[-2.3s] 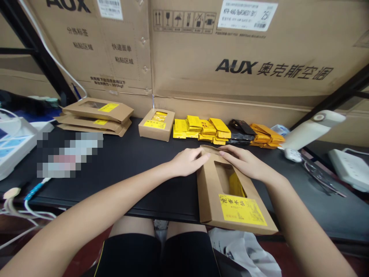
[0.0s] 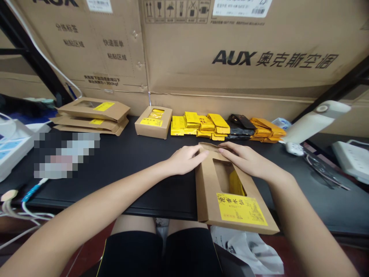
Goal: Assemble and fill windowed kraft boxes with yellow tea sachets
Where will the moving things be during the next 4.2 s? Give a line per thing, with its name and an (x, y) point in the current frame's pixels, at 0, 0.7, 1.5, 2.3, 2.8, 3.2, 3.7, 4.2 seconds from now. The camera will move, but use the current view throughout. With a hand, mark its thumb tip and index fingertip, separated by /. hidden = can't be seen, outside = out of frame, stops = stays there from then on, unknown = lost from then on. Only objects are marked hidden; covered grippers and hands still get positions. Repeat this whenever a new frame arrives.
windowed kraft box with yellow label: (231, 187) (231, 188) (233, 191) (228, 183) (215, 174) (212, 173) stops
left hand: (208, 152)/(206, 159) (208, 152)/(202, 161) (210, 154)/(204, 162) (208, 148)/(206, 157) (200, 139)/(201, 145) (199, 136)/(198, 144) (198, 134)/(196, 141) (197, 137)/(194, 144)
right hand: (219, 149)/(215, 149) (220, 151)/(215, 148) (222, 151)/(216, 151) (219, 147)/(215, 148) (219, 144)/(214, 142) (220, 143)/(218, 145) (220, 142)/(221, 150) (218, 146)/(216, 150)

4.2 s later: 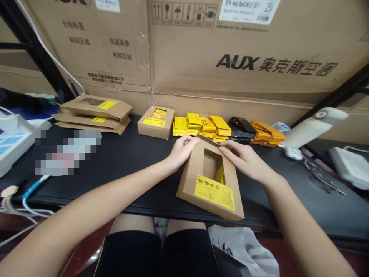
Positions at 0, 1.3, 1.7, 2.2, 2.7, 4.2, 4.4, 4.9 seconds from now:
windowed kraft box with yellow label: (212, 174) (208, 165) (208, 167) (217, 171) (211, 171) (218, 170) stops
left hand: (200, 138)/(197, 145) (193, 132)/(195, 135) (195, 133)/(192, 136) (197, 136)/(201, 135) (193, 137)/(198, 133) (195, 136)/(199, 138) stops
right hand: (220, 148)/(218, 151) (221, 142)/(215, 140) (224, 137)/(214, 138) (224, 141)/(215, 138) (222, 137)/(214, 139) (223, 135)/(217, 139) stops

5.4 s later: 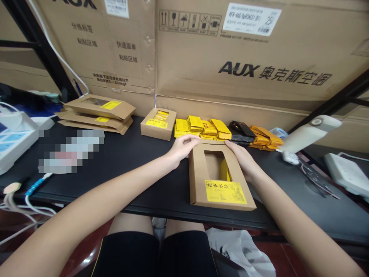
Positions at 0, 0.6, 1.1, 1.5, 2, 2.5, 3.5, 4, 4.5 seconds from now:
left hand: (199, 141)/(202, 141) (202, 140)/(204, 141) (206, 141)/(204, 132) (206, 143)/(208, 140) (205, 144)/(205, 141) (205, 144)/(204, 141) (204, 146)/(204, 144) stops

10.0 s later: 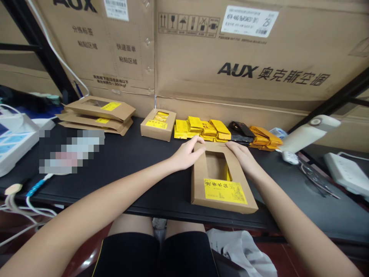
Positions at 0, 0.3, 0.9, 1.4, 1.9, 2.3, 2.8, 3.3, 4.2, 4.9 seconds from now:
right hand: (224, 141)/(218, 145) (225, 141)/(218, 144) (224, 141)/(218, 144) (225, 141)/(220, 144) (224, 142)/(219, 145) (224, 142)/(218, 144) (224, 143)/(219, 147) (223, 142)/(219, 147) (225, 141)/(221, 147) (224, 143)/(223, 151)

